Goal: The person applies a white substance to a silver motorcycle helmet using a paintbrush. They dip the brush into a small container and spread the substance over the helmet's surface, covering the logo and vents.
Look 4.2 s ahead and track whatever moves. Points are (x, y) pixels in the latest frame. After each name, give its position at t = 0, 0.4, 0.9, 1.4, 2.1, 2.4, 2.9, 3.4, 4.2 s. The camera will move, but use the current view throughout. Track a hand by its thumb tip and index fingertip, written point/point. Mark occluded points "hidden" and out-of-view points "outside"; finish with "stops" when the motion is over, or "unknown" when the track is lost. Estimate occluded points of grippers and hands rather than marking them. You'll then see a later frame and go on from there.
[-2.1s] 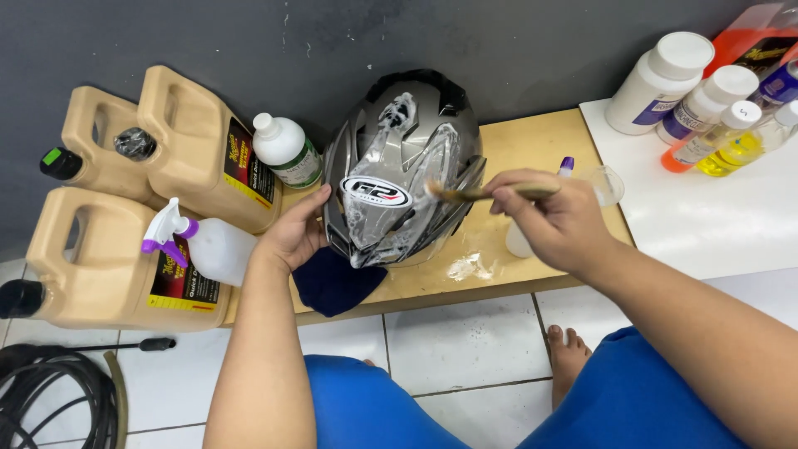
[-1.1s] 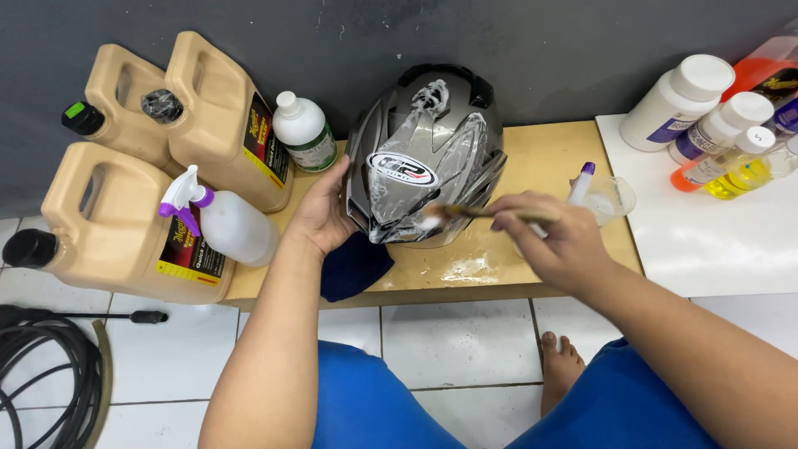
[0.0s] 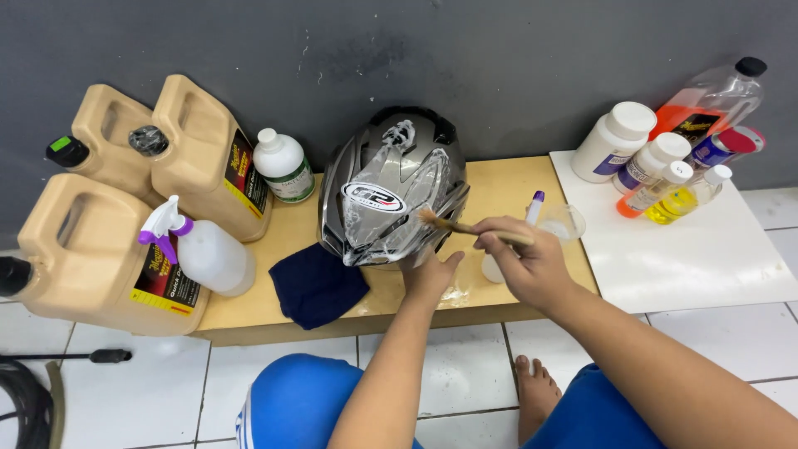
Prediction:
silver motorcycle helmet: (394, 187) (393, 184) (384, 183) (374, 173) (371, 166) stops
wooden-handled paintbrush: (475, 229) (483, 221) (478, 211) (456, 204) (459, 214) (472, 191) (460, 224) (481, 205) (481, 197)
left hand: (464, 255)/(423, 229) (450, 239)/(434, 234) (446, 234)/(435, 242) (426, 235)/(419, 237) (424, 236)/(395, 217) (423, 235)/(398, 216) (427, 236)/(401, 214) (422, 245)/(393, 215) (426, 243)/(398, 218)
right hand: (486, 232)/(474, 233) (496, 223)/(484, 224) (482, 214)/(473, 212) (461, 208)/(454, 205) (459, 217)/(453, 214) (482, 193)/(473, 191) (459, 220)/(453, 218) (480, 205)/(474, 200) (480, 199)/(472, 197)

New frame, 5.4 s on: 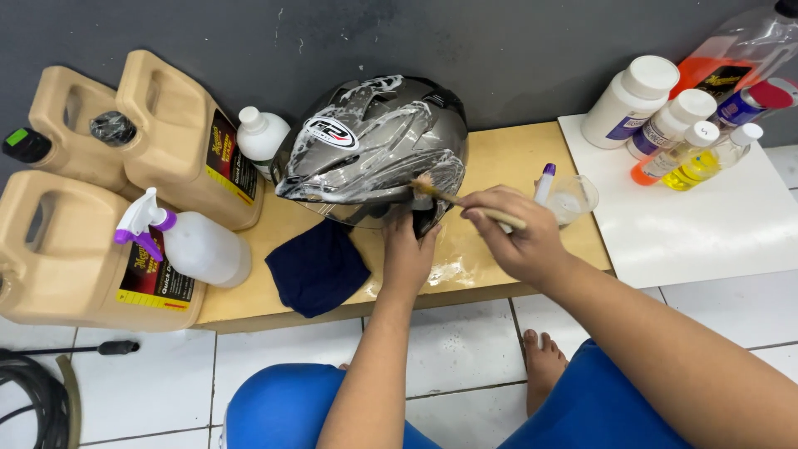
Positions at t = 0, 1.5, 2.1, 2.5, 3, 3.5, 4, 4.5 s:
silver motorcycle helmet: (374, 148) (383, 157) (398, 168) (403, 167) (394, 164) (377, 157) (367, 150) (373, 151)
wooden-handled paintbrush: (468, 205) (488, 193) (497, 194) (510, 194) (521, 174) (496, 193) (483, 183) (478, 198)
left hand: (439, 221)/(416, 207) (448, 218)/(432, 202) (458, 224)/(444, 209) (465, 218)/(452, 210) (452, 225)/(435, 212) (425, 234)/(414, 226) (412, 230)/(391, 211) (424, 227)/(407, 212)
right hand: (466, 208)/(456, 206) (489, 197)/(478, 192) (504, 193)/(492, 189) (517, 195)/(506, 189) (538, 165)/(521, 168) (494, 190)/(486, 190) (481, 180)/(472, 176) (474, 195)/(467, 190)

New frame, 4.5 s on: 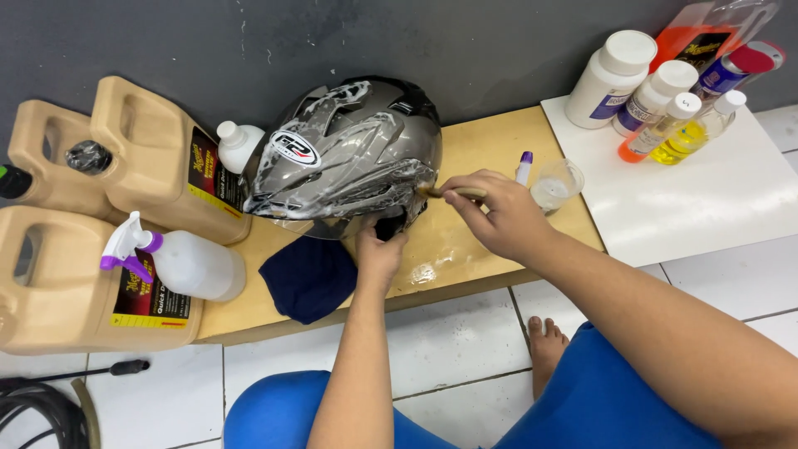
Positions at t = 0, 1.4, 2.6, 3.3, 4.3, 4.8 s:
silver motorcycle helmet: (348, 155) (380, 162) (411, 165) (385, 173) (391, 171) (391, 173)
wooden-handled paintbrush: (451, 193) (450, 210) (499, 211) (477, 161) (453, 211) (469, 205)
left hand: (407, 225)/(391, 211) (442, 232)/(419, 225) (465, 300)/(448, 273) (338, 241)/(317, 213) (359, 225)/(361, 216) (353, 209)/(359, 220)
right hand: (448, 191)/(441, 186) (454, 203)/(443, 205) (503, 195)/(490, 208) (492, 149)/(478, 153) (458, 195)/(446, 203) (471, 190)/(459, 200)

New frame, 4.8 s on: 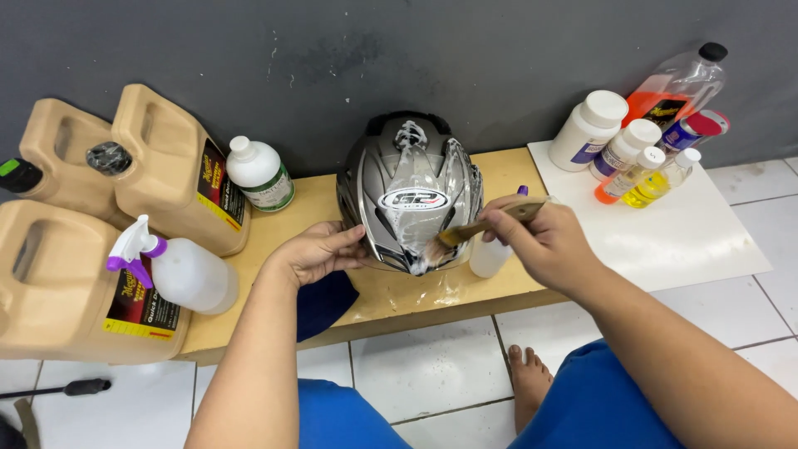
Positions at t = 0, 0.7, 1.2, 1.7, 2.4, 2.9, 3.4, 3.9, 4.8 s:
silver motorcycle helmet: (409, 193) (407, 192) (407, 196) (408, 194) (405, 191) (413, 193) (415, 194) (410, 193) (382, 199)
wooden-handled paintbrush: (486, 224) (473, 216) (424, 191) (451, 180) (449, 178) (474, 182) (482, 193) (470, 202) (441, 214)
left hand: (369, 224)/(369, 236) (375, 227)/(365, 238) (379, 230)/(365, 242) (380, 228)/(364, 241) (378, 243)/(373, 244) (373, 222)/(377, 216) (388, 236)/(384, 222) (382, 240)/(379, 224) (332, 226)/(323, 210)
right hand: (490, 211)/(477, 220) (475, 204)/(467, 212) (430, 190)/(425, 195) (461, 176)/(451, 176) (454, 175)/(444, 176) (487, 174)/(477, 180) (491, 192)/(479, 193) (479, 198)/(470, 200) (447, 208)/(440, 213)

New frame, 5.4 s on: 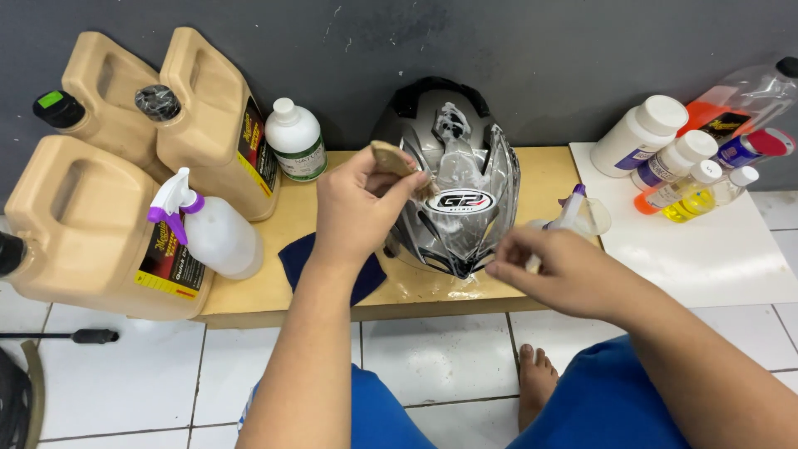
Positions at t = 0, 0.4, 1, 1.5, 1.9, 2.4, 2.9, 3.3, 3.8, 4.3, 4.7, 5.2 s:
wooden-handled paintbrush: (401, 168) (378, 169) (379, 162) (371, 143) (367, 136) (363, 138) (360, 151) (372, 165) (393, 192) (427, 197) (437, 209) (434, 205)
left hand: (423, 178)/(416, 161) (397, 176)/(391, 165) (392, 163)/(386, 153) (383, 143)/(378, 137) (381, 138)/(373, 132) (372, 138)/(368, 131) (374, 151)/(369, 143) (383, 165)/(376, 155) (405, 201)/(401, 185) (438, 210)/(439, 192) (451, 222)/(453, 201) (445, 216)/(448, 190)
right hand: (493, 266)/(500, 264) (485, 279)/(475, 273) (509, 252)/(517, 266) (523, 233)/(517, 242) (525, 230)/(517, 239) (524, 228)/(516, 236) (524, 227)/(518, 237) (520, 225)/(515, 236) (516, 227)/(506, 236) (517, 222)/(502, 233) stops

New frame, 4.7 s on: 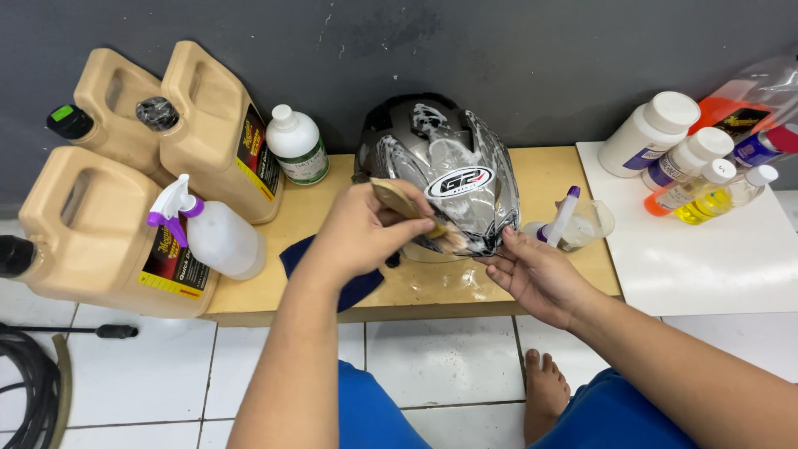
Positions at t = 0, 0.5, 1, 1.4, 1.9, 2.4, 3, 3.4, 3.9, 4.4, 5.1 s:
wooden-handled paintbrush: (416, 216) (414, 212) (389, 200) (409, 204) (389, 195) (372, 190) (343, 188) (340, 192) (343, 189) (351, 200) (360, 216)
left hand: (430, 228)/(432, 208) (425, 222)/(428, 197) (400, 206)/(401, 189) (421, 211)/(418, 195) (409, 199)/(399, 184) (388, 192)/(378, 180) (353, 185)/(349, 175) (351, 195)/(350, 187) (359, 191)/(353, 183) (368, 205)/(364, 198) (371, 218)/(369, 208)
right hand: (508, 229)/(495, 240) (509, 226)/(498, 238) (512, 222)/(491, 228) (544, 212)/(507, 211) (542, 208)/(510, 206) (542, 212)/(514, 212) (543, 213)/(516, 214) (543, 214)/(516, 214) (542, 216)/(516, 213) (544, 215)/(516, 213) (540, 216)/(510, 218)

